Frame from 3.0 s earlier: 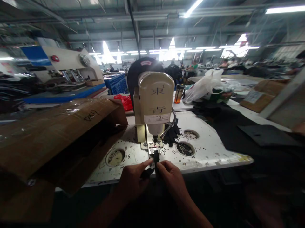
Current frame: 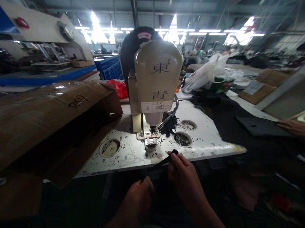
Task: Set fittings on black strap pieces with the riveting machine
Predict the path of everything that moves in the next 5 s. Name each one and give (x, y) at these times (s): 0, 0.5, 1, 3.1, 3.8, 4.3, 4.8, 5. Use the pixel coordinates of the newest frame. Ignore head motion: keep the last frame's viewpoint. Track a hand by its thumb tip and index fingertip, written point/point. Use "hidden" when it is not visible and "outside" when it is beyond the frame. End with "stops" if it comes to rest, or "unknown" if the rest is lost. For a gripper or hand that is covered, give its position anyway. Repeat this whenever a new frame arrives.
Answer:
black strap piece: (165, 161) (151, 168) (154, 152) (168, 128) hidden hidden hidden hidden
small bunch of black straps: (144, 179) (139, 162) (143, 160) hidden (140, 172) (137, 173) (136, 162) (142, 159)
left hand: (152, 178)/(152, 190) (153, 160)/(145, 169) (146, 159)/(149, 146) unknown
right hand: (171, 154)/(167, 155) (158, 170)/(152, 170) (156, 151)/(158, 161) (173, 130)/(173, 128) (163, 165)/(162, 172) (169, 163)/(167, 172) (164, 175)/(157, 174) (152, 170)/(153, 179)

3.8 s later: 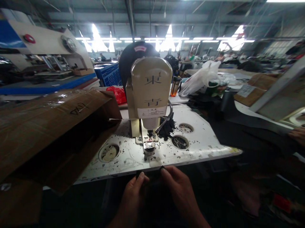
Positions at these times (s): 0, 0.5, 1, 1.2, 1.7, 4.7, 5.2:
black strap piece: (153, 171) (159, 171) (152, 176) (149, 172) (151, 154) (150, 151) (169, 140)
small bunch of black straps: (139, 175) (135, 177) (134, 167) (140, 163) (143, 163) hidden hidden
left hand: (147, 173)/(147, 181) (148, 174)/(147, 182) (146, 166)/(145, 167) (150, 162)/(150, 163) (143, 163)/(149, 150) unknown
right hand: (161, 168)/(160, 176) (166, 166)/(165, 175) (161, 178)/(155, 178) (150, 174)/(152, 183) (151, 153)/(152, 162) (151, 150)/(153, 158) (169, 135)/(168, 140)

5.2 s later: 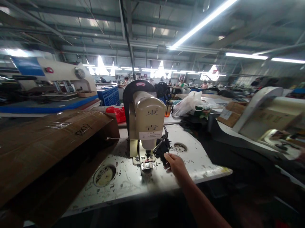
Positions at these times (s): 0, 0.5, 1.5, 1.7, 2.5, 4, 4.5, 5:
black strap piece: hidden hidden (149, 200) (152, 196) (147, 192) (149, 171) (149, 169) (162, 153)
right hand: (165, 154)/(164, 159) (157, 213)/(154, 225) (151, 199)/(149, 201) (156, 191)/(155, 197) (150, 193)/(151, 207) (149, 171)/(148, 179) (150, 173)/(151, 181) (164, 156)/(166, 153)

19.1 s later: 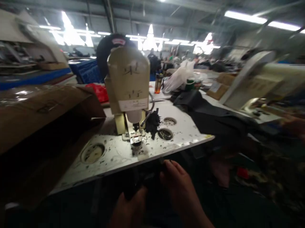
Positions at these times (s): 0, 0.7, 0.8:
bunch of black straps: (132, 189) (123, 167) (123, 167)
black strap piece: (155, 170) (148, 167) (149, 169)
left hand: (142, 188)/(140, 196) (134, 165)/(131, 179) (134, 166)/(133, 177)
right hand: (164, 163)/(161, 164) (158, 160)/(152, 166) (157, 160)/(150, 168)

